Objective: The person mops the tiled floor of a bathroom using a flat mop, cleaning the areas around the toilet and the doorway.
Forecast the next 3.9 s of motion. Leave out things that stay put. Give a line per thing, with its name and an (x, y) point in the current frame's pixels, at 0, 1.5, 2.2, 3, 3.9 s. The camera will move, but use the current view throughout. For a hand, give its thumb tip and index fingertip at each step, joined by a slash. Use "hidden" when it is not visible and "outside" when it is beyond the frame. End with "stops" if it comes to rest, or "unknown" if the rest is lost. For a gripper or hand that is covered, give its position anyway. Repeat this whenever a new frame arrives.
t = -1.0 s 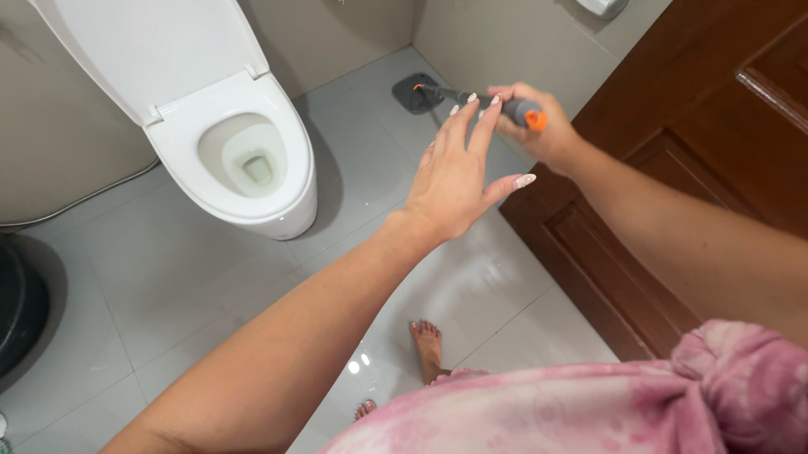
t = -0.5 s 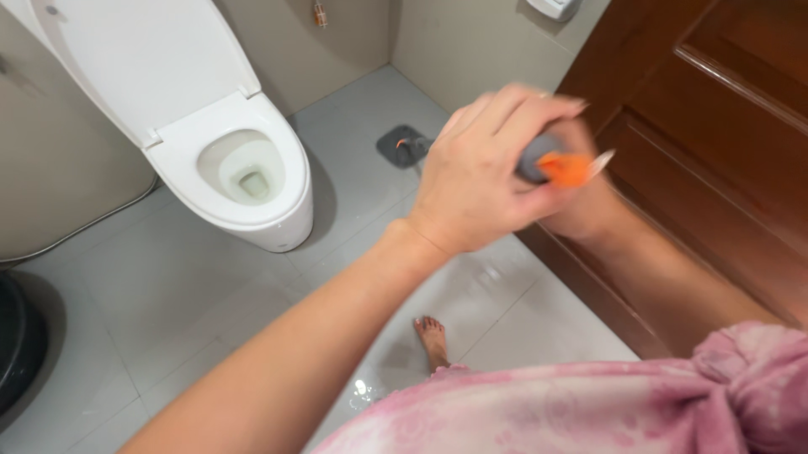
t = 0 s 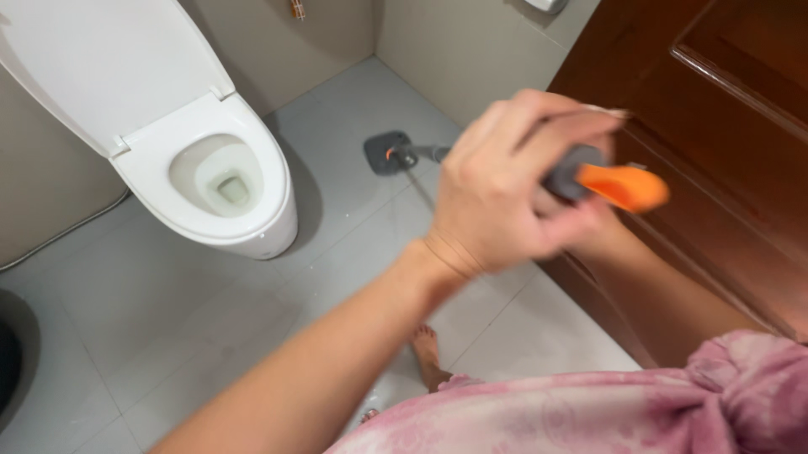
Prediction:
gray flat mop with orange tip: (444, 155) (511, 287) (514, 287) (508, 260) (513, 277)
left hand: (593, 196)/(590, 134) (607, 301)/(596, 307) (507, 343)/(512, 288) (529, 281)/(528, 251) (568, 302)/(560, 293)
right hand: (517, 165)/(523, 131) (753, 395)/(754, 342) (605, 382)/(590, 322) (705, 383)/(655, 311) (709, 411)/(666, 328)

